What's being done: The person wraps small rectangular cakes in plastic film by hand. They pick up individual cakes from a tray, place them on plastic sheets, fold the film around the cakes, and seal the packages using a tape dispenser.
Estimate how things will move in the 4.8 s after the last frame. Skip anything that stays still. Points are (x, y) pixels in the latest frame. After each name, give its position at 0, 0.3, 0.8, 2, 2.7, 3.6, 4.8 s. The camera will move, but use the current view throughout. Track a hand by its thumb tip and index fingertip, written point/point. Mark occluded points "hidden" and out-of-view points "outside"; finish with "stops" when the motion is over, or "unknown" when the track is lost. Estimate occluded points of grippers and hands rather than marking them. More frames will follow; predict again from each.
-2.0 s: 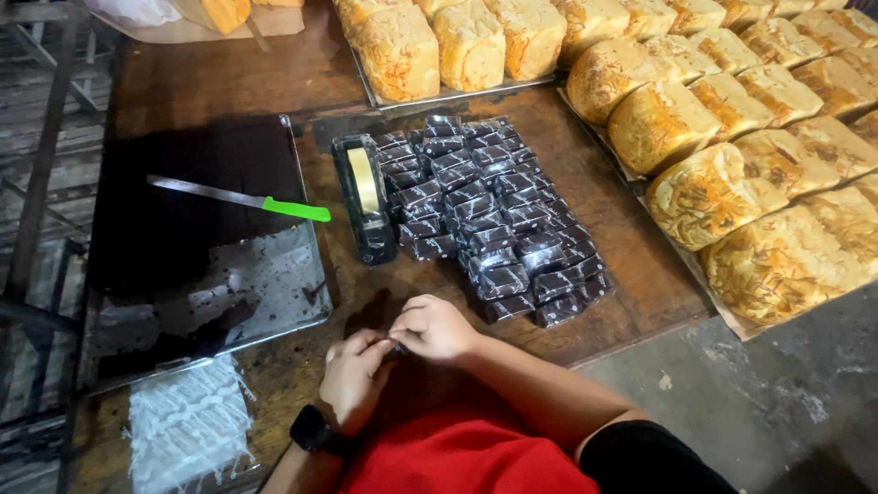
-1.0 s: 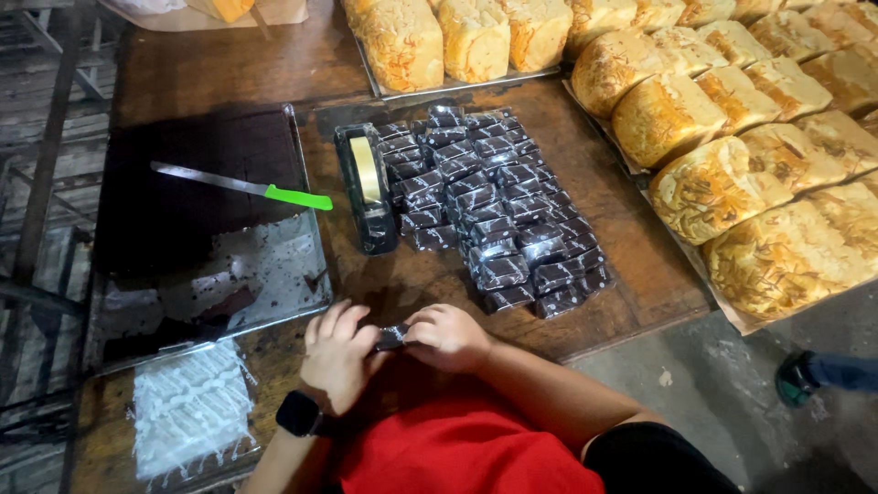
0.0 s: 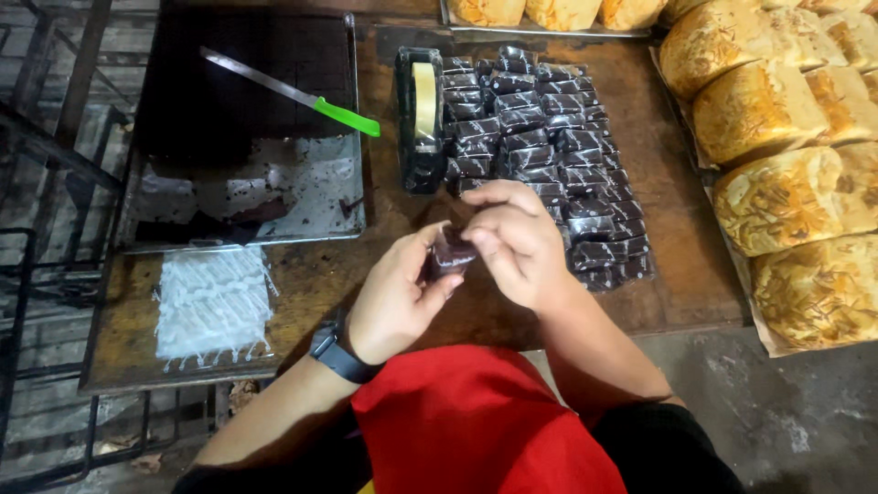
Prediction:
chocolate cake in plastic film: (451, 252) (452, 255) (460, 268) (433, 264) (379, 241) (405, 259) (413, 262)
left hand: (453, 277)/(446, 224) (457, 287)/(432, 229) (452, 303)/(465, 287) (428, 281)/(433, 261) (385, 257)/(373, 235) (414, 271)/(404, 233) (415, 288)/(381, 230)
right hand: (479, 232)/(473, 225) (479, 271)/(483, 249) (466, 306)/(469, 275) (472, 147)/(468, 140) (444, 139)/(441, 142) (419, 235)/(416, 229) (412, 288)/(413, 237)

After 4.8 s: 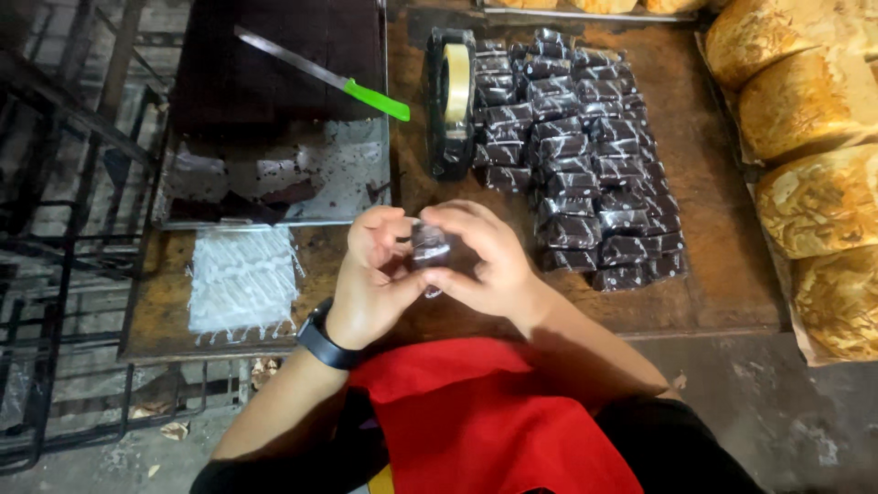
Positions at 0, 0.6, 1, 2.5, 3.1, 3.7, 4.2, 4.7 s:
chocolate cake in plastic film: (431, 248) (447, 236) (440, 240) (423, 247) (400, 238) (428, 251) (428, 263) (446, 299)
left hand: (432, 275)/(400, 215) (427, 260)/(395, 203) (434, 273)/(433, 246) (419, 267)/(423, 250) (405, 246)/(391, 213) (431, 264)/(425, 228) (435, 277)/(427, 237) (451, 334)/(441, 299)
right hand: (429, 275)/(432, 223) (440, 261)/(466, 201) (446, 273)/(457, 239) (463, 114)/(463, 117) (447, 158)/(446, 171) (442, 233)/(441, 223) (437, 250)/(436, 238) (462, 288)/(475, 247)

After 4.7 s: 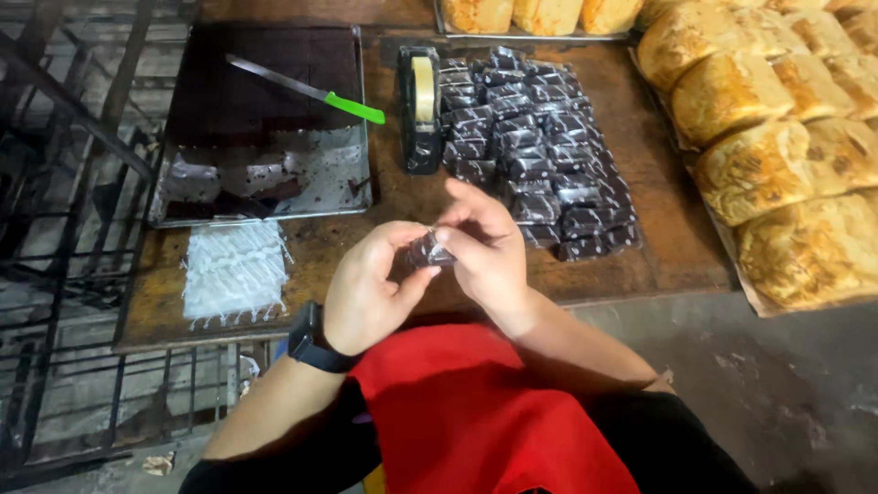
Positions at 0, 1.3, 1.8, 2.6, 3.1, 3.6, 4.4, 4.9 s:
chocolate cake in plastic film: (431, 250) (481, 203) (474, 207) stops
clear printed plastic sheet: hidden hidden (256, 306) (304, 220) (420, 269) (414, 253) (413, 246) (411, 245)
left hand: (434, 267)/(423, 232) (365, 261)/(350, 217) (246, 312)/(246, 311) (279, 217)/(282, 217) (403, 309)/(411, 298) (401, 294)/(405, 266) (182, 169)/(151, 122) (184, 173)/(162, 149)
right hand: (443, 240)/(451, 201) (492, 202)/(493, 203) (535, 170)/(543, 161) (414, 323)/(413, 301) (468, 257)/(460, 253) (439, 306)/(428, 283) (435, 289)/(428, 267) (439, 284)/(430, 264)

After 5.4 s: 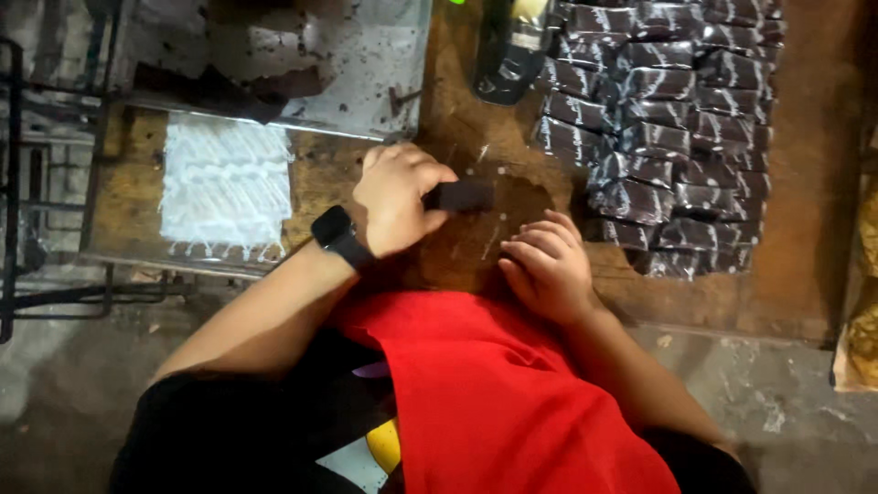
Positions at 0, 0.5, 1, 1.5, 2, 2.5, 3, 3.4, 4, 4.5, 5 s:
small rectangular chocolate cake: (461, 196) (468, 201) (472, 201) (476, 198) (475, 209) (472, 196) (487, 187) (489, 202) (486, 205) (484, 211) (512, 140)
clear printed plastic sheet: (480, 220) (459, 210) (458, 206) (461, 205) (464, 201) (465, 185) (475, 175) (490, 198) (488, 199) (490, 206) (509, 131)
left hand: (445, 214)/(453, 182) (435, 276)/(439, 258) (437, 261)/(433, 252) (433, 260)/(432, 250) (441, 213)/(433, 207) (447, 237)/(467, 216) (457, 224)/(476, 191) (457, 220)/(479, 202) (466, 226)/(488, 202) (460, 224)/(483, 196) (525, 177)/(520, 125)
right hand: (503, 261)/(505, 248) (477, 227)/(480, 169) (480, 220)/(480, 161) (487, 234)/(491, 179) (471, 222)/(485, 207) (477, 196)/(482, 191) (486, 178)/(482, 160) (501, 200)/(507, 187) (502, 196)/(503, 185) (490, 240)/(489, 223) (520, 200)/(539, 201)

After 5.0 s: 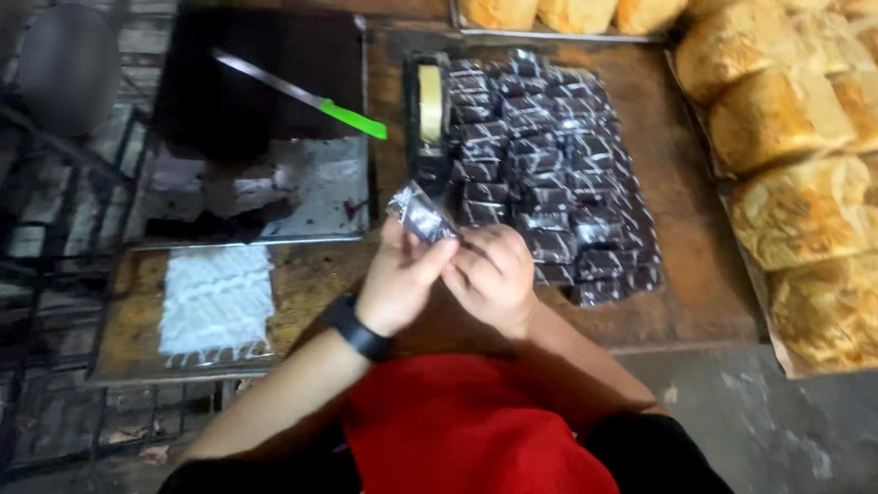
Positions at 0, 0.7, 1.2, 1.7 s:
small rectangular chocolate cake: (427, 221) (442, 267) (455, 282) (456, 289)
clear printed plastic sheet: (423, 215) (442, 265) (455, 280) (456, 287)
left hand: (444, 243)/(432, 213) (454, 298)/(426, 237) (449, 311)/(446, 285) (435, 316)/(462, 311)
right hand: (447, 259)/(455, 251) (457, 260)/(466, 251) (462, 310)/(472, 285) (465, 297)/(470, 277)

